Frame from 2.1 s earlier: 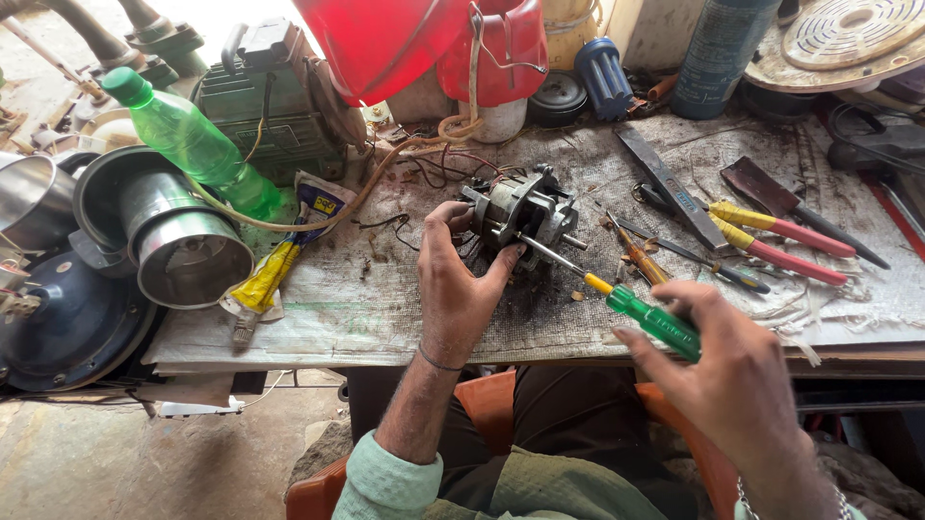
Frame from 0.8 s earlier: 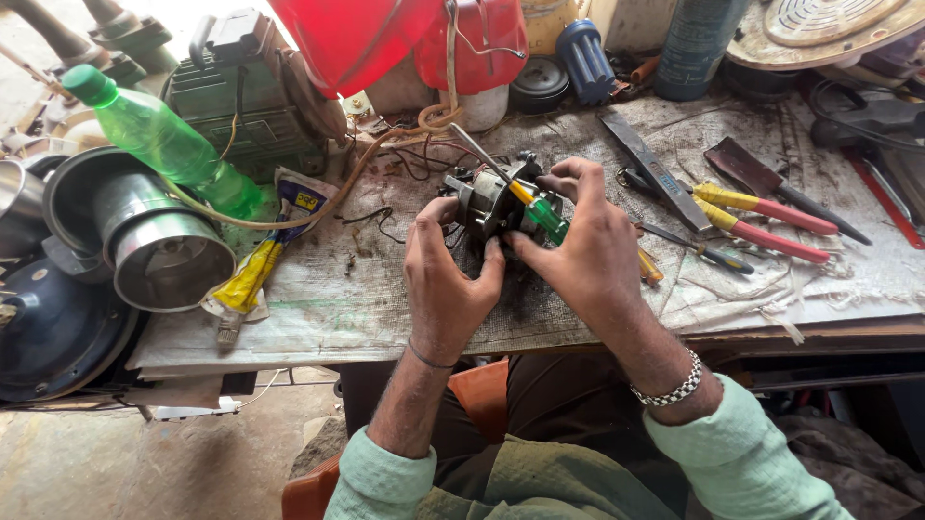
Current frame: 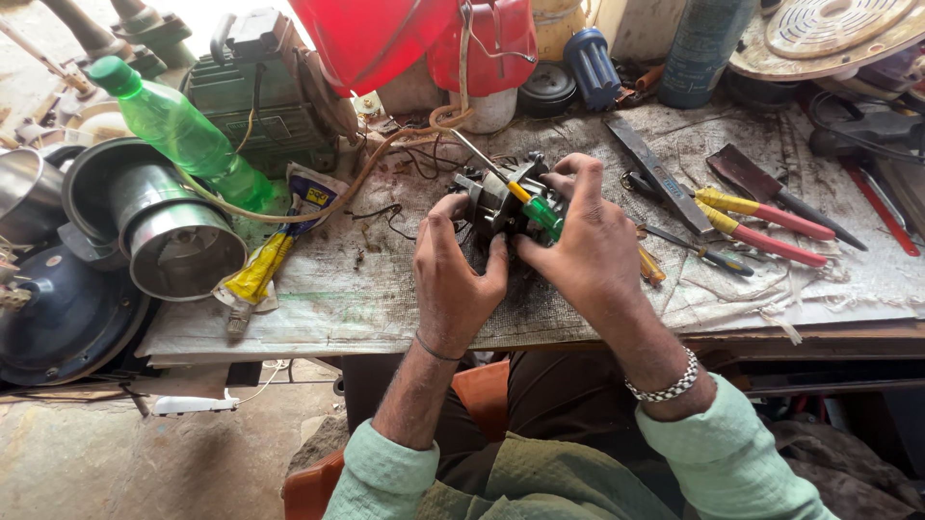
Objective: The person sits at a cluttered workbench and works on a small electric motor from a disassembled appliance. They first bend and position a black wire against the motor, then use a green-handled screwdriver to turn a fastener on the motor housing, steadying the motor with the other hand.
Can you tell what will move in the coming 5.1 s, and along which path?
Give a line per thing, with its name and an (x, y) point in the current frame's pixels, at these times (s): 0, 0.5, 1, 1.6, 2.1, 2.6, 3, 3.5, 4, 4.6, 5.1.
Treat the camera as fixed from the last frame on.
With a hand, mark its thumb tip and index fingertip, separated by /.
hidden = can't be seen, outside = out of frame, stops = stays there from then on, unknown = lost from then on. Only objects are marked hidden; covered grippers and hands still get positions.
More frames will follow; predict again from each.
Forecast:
small electric motor: (502, 201) (508, 199) (516, 203) (538, 201) stops
green-handled screwdriver: (526, 199) (543, 199) (551, 201) (592, 193) (590, 207) (591, 212) (641, 208) (636, 252) (630, 250) (636, 248) (629, 258)
left hand: (497, 239)/(463, 195) (514, 232)/(465, 193) (525, 233)/(477, 189) (536, 232)/(493, 181) (532, 233)/(493, 185) (535, 230)/(499, 181) (534, 231)/(490, 182) stops
right hand: (520, 239)/(568, 168) (543, 232)/(586, 162) (551, 232)/(589, 175) (587, 220)/(609, 178) (578, 227)/(574, 178) (580, 231)/(575, 177) (625, 236)/(639, 184) (651, 276)/(659, 242) (650, 275)/(657, 240) (647, 273)/(650, 232) (637, 278)/(636, 244)

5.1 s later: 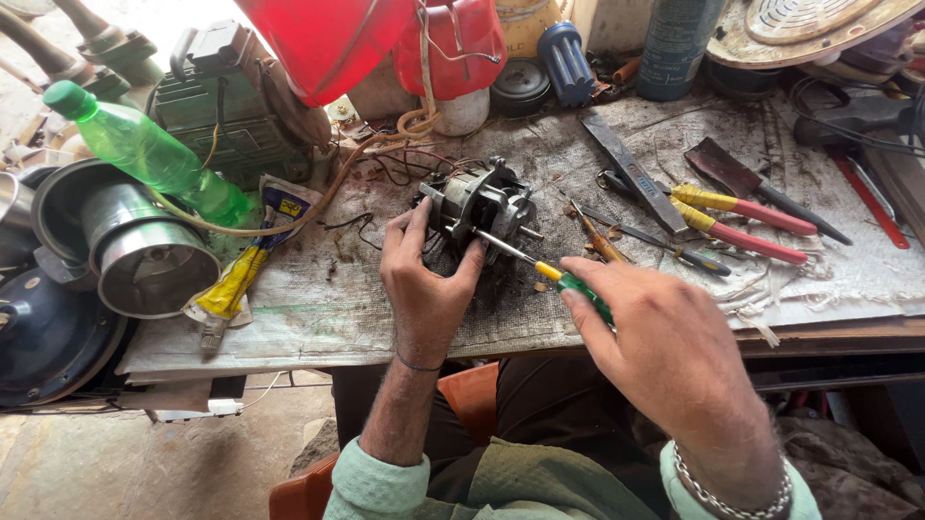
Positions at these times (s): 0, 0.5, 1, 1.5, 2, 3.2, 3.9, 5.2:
left hand: (477, 241)/(429, 199) (468, 243)/(428, 197) (464, 241)/(429, 197) (459, 239)/(426, 199) (462, 239)/(427, 199) (472, 242)/(474, 218) stops
right hand: (566, 297)/(567, 261) (566, 302)/(567, 265) (564, 293)/(572, 261) (566, 289)/(572, 259) (563, 299)/(575, 262) (566, 299)/(575, 262) (567, 304)/(567, 265) (567, 307)/(577, 239)

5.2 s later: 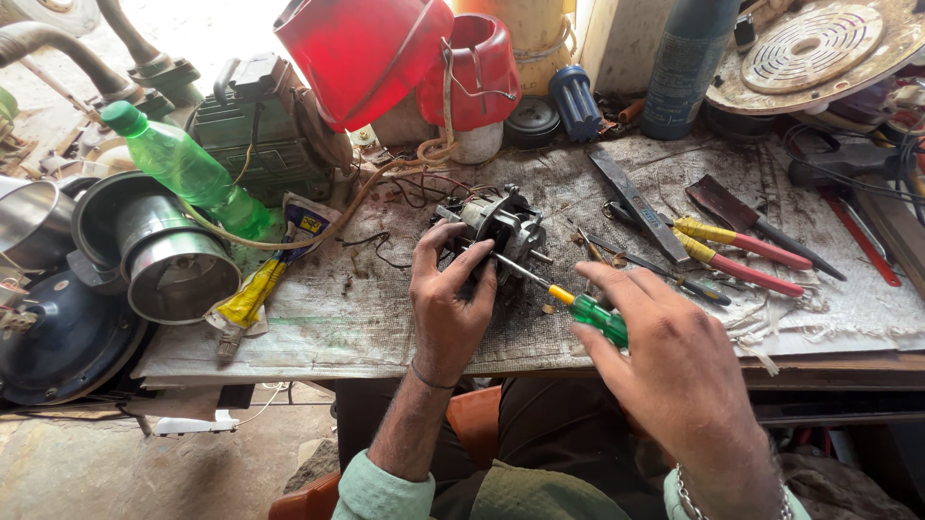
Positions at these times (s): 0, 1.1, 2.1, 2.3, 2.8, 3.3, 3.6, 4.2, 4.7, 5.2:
green-handled screwdriver: (572, 300) (573, 300) (573, 301) (573, 301) (573, 303) (575, 301) (575, 303) (589, 298) (628, 289) (654, 290)
left hand: (490, 267)/(489, 240) (490, 266)/(488, 244) (491, 265)/(489, 242) (491, 266)/(489, 243) (491, 267)/(489, 242) (493, 266)/(491, 242) (493, 265)/(492, 240) (495, 265)/(495, 244) (495, 267)/(505, 247) (511, 273)/(514, 252)
right hand: (575, 328)/(585, 265) (584, 322)/(587, 266) (574, 331)/(585, 261) (584, 324)/(584, 264) (580, 321)/(586, 270) (574, 326)/(585, 261) (575, 325)/(581, 265) (600, 323)/(603, 260) (636, 314)/(646, 251) (666, 319)/(675, 250)

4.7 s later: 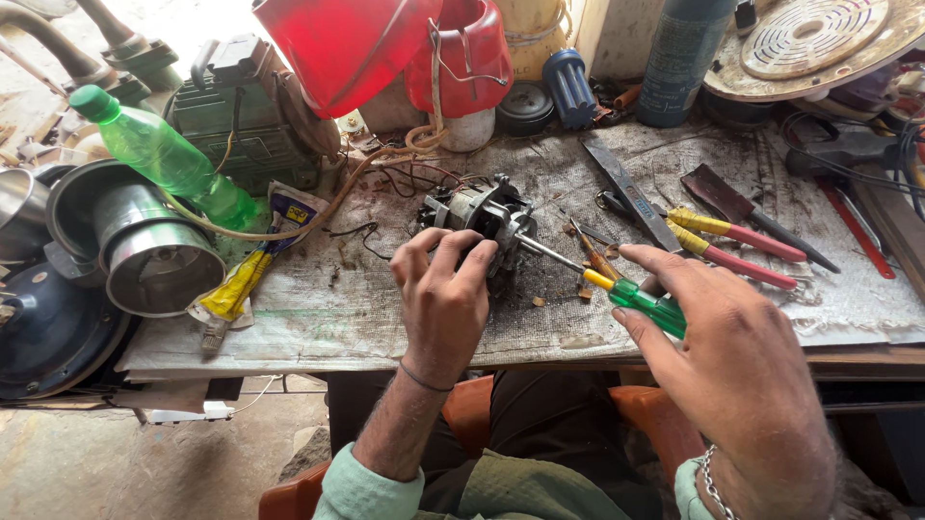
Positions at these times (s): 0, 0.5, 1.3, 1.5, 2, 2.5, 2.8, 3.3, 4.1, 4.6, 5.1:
small electric motor: (483, 220) (483, 222) (487, 225) (487, 225) (487, 225) (487, 225) (498, 228) (499, 233) (500, 191) (478, 222) (439, 256)
green-handled screwdriver: (611, 286) (637, 288) (653, 287) (659, 283) (654, 279) (651, 277) (658, 278) (662, 284) (662, 280) (647, 260) (545, 292)
long thin metal bolt: hidden hidden (511, 262) (458, 277) (338, 281) (346, 284) stops
left hand: (480, 261)/(489, 242) (496, 267)/(498, 247) (539, 291)/(533, 279) (480, 304)/(478, 291) (336, 307)/(337, 293) (383, 286)/(372, 257) (510, 217)/(491, 191) (509, 174)/(512, 167) (487, 153)/(482, 147) (451, 246)/(445, 211) (449, 308)/(403, 264)
right hand: (619, 311)/(630, 247) (649, 317)/(659, 246) (664, 317)/(676, 242) (670, 313)/(683, 237) (665, 306)/(677, 236) (662, 305)/(675, 233) (668, 306)/(682, 232) (677, 314)/(686, 239) (680, 311)/(688, 236) (653, 287)/(665, 250) (566, 317)/(565, 279)

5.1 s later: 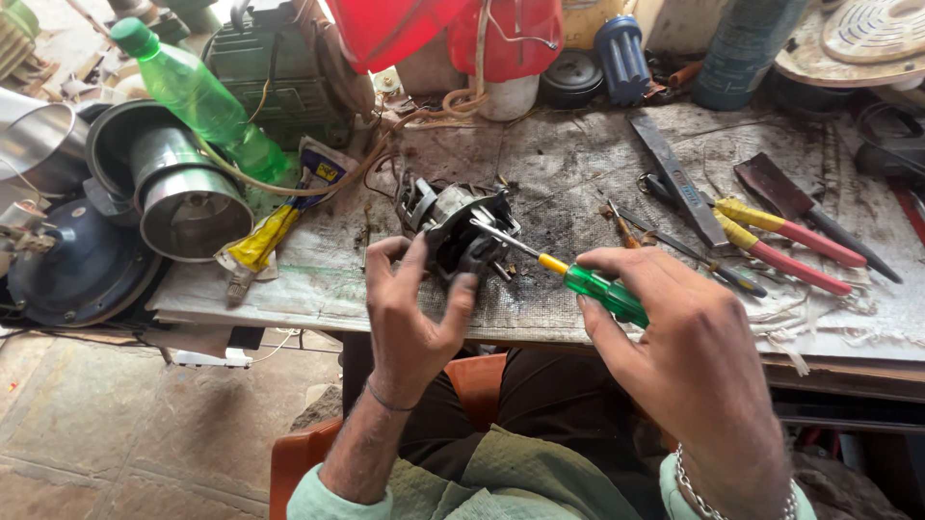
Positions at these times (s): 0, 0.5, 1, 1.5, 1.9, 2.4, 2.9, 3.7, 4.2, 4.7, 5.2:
small electric motor: (460, 225) (465, 228) (488, 187) (480, 185) (477, 183) (472, 186) stops
green-handled screwdriver: (567, 270) (600, 266) (595, 251) (548, 243) (541, 245) (535, 247) (538, 248) (526, 251) (539, 251) (521, 246) (535, 252)
left hand: (464, 279)/(422, 229) (488, 266)/(430, 211) (517, 218)/(456, 171) (509, 216)/(447, 176) (506, 217)/(443, 178) (499, 221)/(437, 181) (495, 214)/(434, 176) (489, 220)/(436, 181) (493, 223)/(441, 177) (495, 223)/(438, 179) (498, 219)/(418, 165)
right hand: (586, 298)/(590, 259) (614, 297)/(625, 254) (606, 279)/(617, 239) (561, 270)/(563, 237) (552, 268)/(559, 236) (546, 271)/(554, 237) (548, 260)/(556, 247) (520, 279)/(535, 243) (556, 281)/(544, 238) (537, 272)/(532, 238) (547, 278)/(550, 242)

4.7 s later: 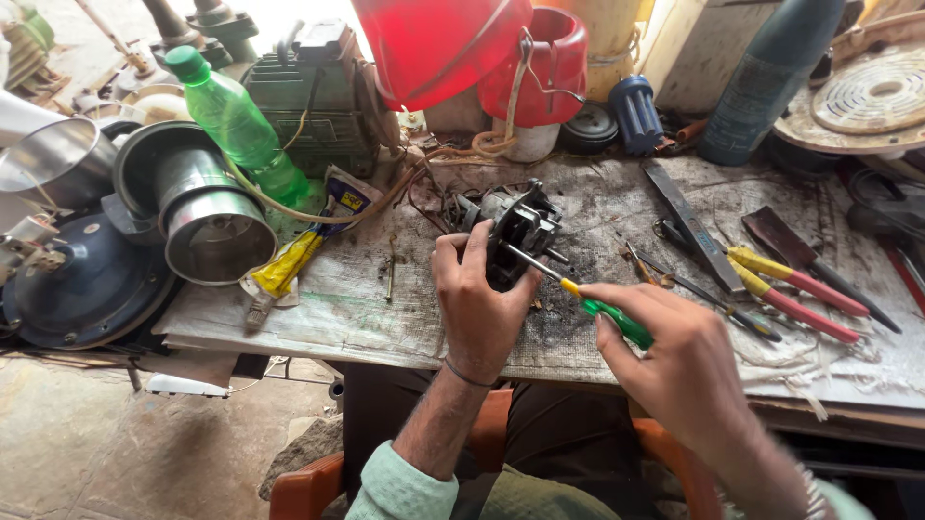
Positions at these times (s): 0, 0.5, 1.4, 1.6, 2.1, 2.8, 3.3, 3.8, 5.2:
green-handled screwdriver: (580, 292) (586, 297) (587, 300) (583, 301) (595, 293) (598, 292) (596, 296) (600, 293) (604, 291)
left hand: (541, 266)/(489, 220) (546, 262)/(473, 207) stops
right hand: (596, 319)/(590, 285) (600, 324)/(600, 288) (601, 333)/(603, 288) (601, 331)/(589, 290) (611, 316)/(614, 280) (608, 315)/(610, 275) (602, 313)/(605, 256) (604, 312)/(610, 257) (607, 309)/(617, 257)

